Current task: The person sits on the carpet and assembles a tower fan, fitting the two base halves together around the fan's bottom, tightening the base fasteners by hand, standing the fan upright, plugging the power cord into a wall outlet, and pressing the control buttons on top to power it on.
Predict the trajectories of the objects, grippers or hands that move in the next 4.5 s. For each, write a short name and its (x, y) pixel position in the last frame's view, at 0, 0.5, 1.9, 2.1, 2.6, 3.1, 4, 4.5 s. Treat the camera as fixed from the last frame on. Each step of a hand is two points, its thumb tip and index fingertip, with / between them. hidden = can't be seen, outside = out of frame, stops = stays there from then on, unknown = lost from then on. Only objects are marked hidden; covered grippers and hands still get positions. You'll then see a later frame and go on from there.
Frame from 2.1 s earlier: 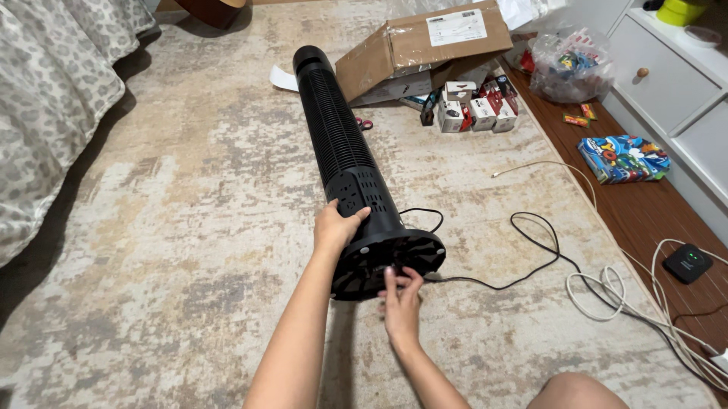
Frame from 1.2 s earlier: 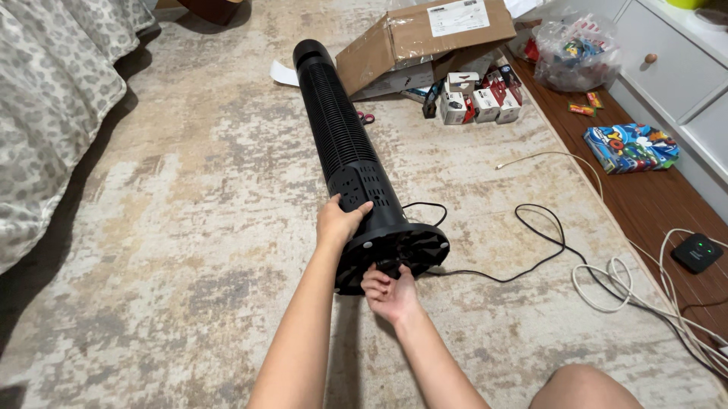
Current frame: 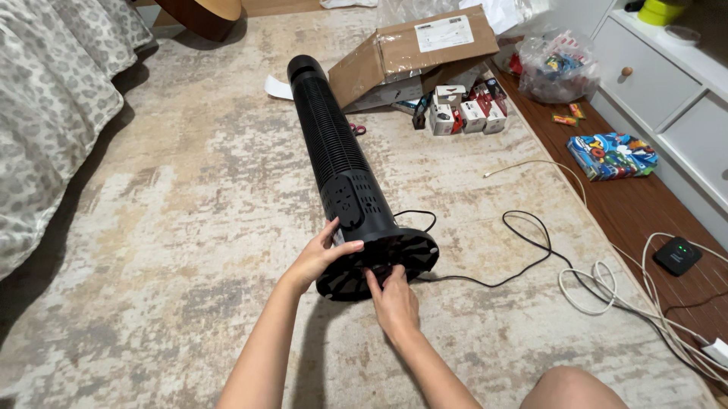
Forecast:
left hand: (359, 246)/(339, 218) (366, 245)/(342, 217) (382, 237)/(351, 213) (386, 238)/(353, 213) unknown
right hand: (367, 271)/(391, 274) (377, 268)/(382, 286) (389, 258)/(394, 276) (400, 258)/(387, 281) (405, 262)/(383, 270) (388, 264)/(397, 267) (383, 260)/(401, 263) (404, 251)/(390, 268)

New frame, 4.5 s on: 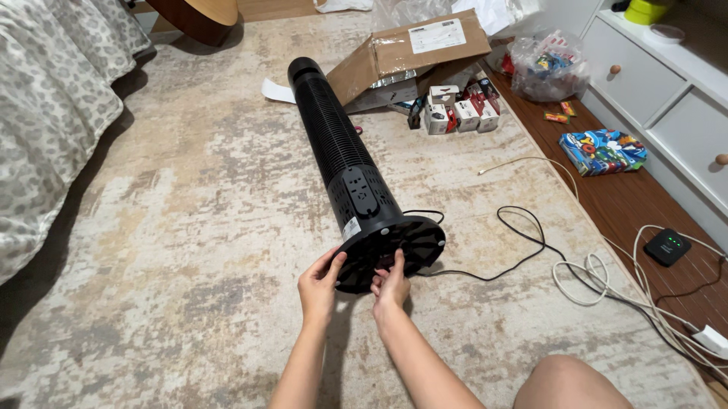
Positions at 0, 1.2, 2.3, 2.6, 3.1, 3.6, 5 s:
right hand: (401, 248)/(388, 265) (392, 245)/(393, 263) (379, 256)/(396, 263) (386, 254)/(395, 265) (401, 245)/(392, 268) (388, 251)/(396, 261) (381, 257)/(400, 264)

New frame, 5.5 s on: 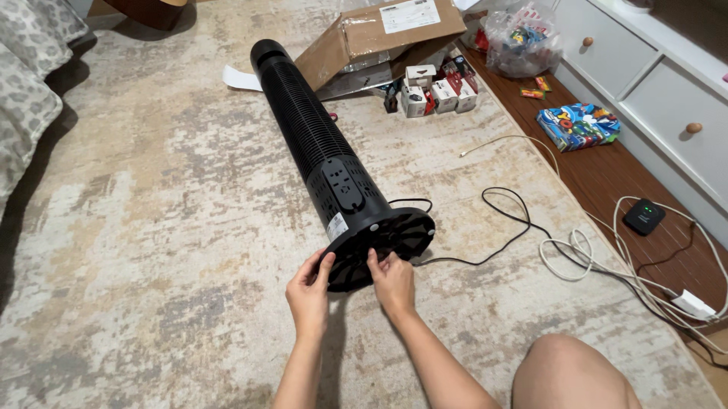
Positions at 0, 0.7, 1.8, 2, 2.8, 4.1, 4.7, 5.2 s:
black tower fan: (326, 155) (321, 155) (315, 159) (315, 159) (315, 161) (300, 158) (266, 173) (311, 190)
black plastic base locking nut: (381, 257) (379, 257) (366, 264) (366, 264) (366, 264) hidden hidden hidden
left hand: (330, 256)/(326, 250) (325, 260)/(321, 254) (363, 277)/(360, 276) (350, 263)/(363, 260) (289, 206)/(285, 219) (302, 182)/(296, 176) (303, 241)/(258, 184) (310, 168)/(217, 101)
right hand: (369, 250)/(382, 269) (368, 257)/(382, 272) (404, 254)/(405, 250) (415, 237)/(417, 224) (348, 190)/(359, 180) (332, 193)/(329, 160) (338, 246)/(319, 167) (375, 279)/(361, 192)

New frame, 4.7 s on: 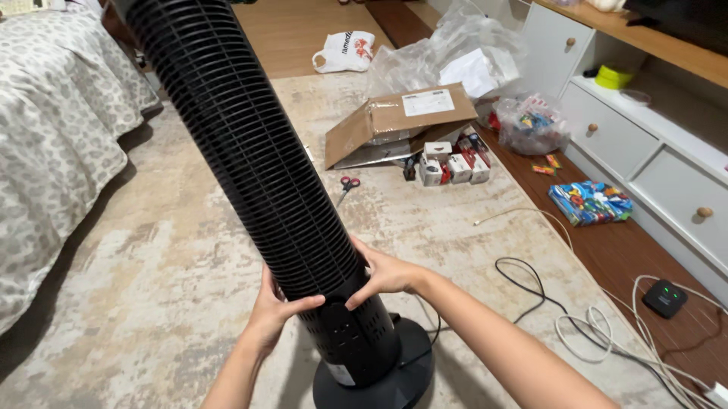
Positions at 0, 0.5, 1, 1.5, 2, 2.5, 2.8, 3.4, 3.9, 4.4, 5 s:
black tower fan: (293, 233) (332, 252) (342, 274) (340, 269) (346, 221) (333, 212) (310, 201) (307, 209) (310, 217) (309, 235) (318, 233)
left hand: (321, 299)/(285, 242) (334, 234)/(264, 175) (362, 325)/(295, 224) (350, 329)/(319, 232) (302, 258)/(296, 170) (372, 193)/(254, 137) (328, 198)/(254, 124) (324, 210)/(250, 141) (324, 203)/(247, 140) (336, 204)/(263, 140) (355, 199)/(237, 146)
right hand: (353, 306)/(341, 229) (387, 343)/(378, 255) (410, 331)/(432, 310) (392, 316)/(390, 243) (334, 276)/(380, 166) (313, 242)/(390, 173) (383, 273)/(388, 257) (369, 363)/(355, 339) (402, 404)/(377, 365) (401, 402)/(379, 358) (385, 386)/(376, 351)

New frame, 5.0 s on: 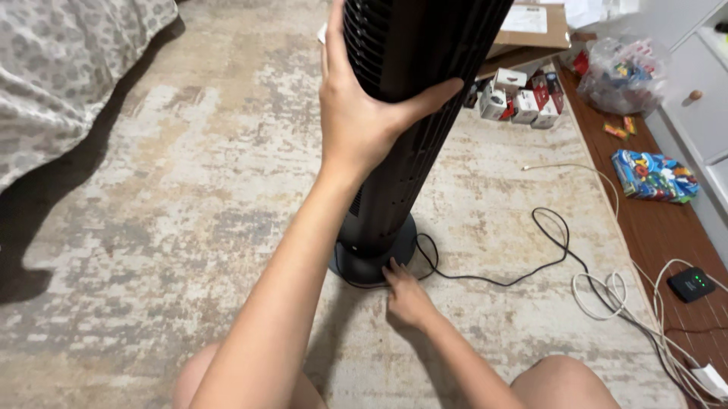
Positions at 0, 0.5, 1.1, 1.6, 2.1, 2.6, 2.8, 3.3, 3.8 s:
black tower fan: (400, 114) (411, 112) (431, 106) (438, 107) (468, 109) (488, 109) (471, 130) (423, 191) (438, 189)
left hand: (449, 86)/outside (321, 206)/(321, 204) (344, 251)/(318, 240) (338, 237)/(322, 243) (336, 225)/(326, 248) (300, 222)/(301, 247) (258, 217)/(257, 239) (264, 231)/(254, 245) (321, 202)/(315, 234)
right hand: (392, 290)/(391, 260) (366, 178)/(465, 108) (390, 81)/outside (404, 82)/outside (460, 81)/outside (604, 30)/outside (583, 73)/(563, 60) (503, 162)/(484, 163) (488, 156)/(520, 136)

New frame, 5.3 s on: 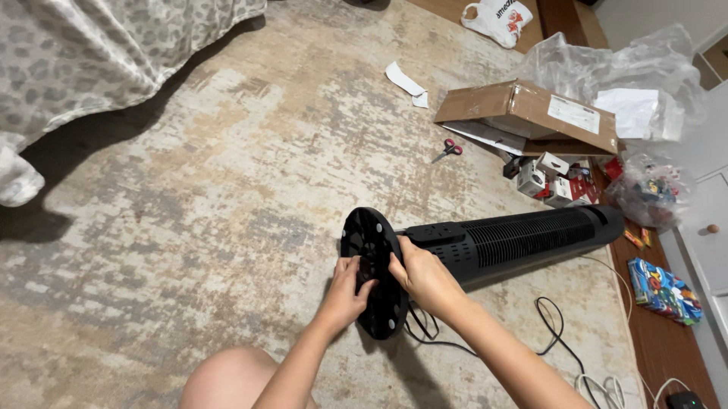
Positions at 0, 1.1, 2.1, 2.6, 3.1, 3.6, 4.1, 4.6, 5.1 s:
black tower fan: (483, 250) (484, 248) (468, 243) (462, 250) (465, 254) (527, 207) (508, 166) (484, 166) (435, 161)
left hand: (373, 282)/(361, 255) (363, 288)/(356, 252) (350, 215)/(326, 196) (347, 230)/(325, 201) (319, 236)/(321, 211) (565, 204)/(527, 131) (542, 193)/(512, 73) (527, 243)/(454, 147) (463, 208)/(363, 133)
right hand: (390, 256)/(397, 246) (384, 260)/(390, 244) (440, 248)/(442, 235) (517, 257)/(481, 250) (528, 255)/(496, 241) (556, 209)/(532, 193) (499, 217)/(531, 145) (502, 254)/(478, 190) (450, 229)/(454, 174)

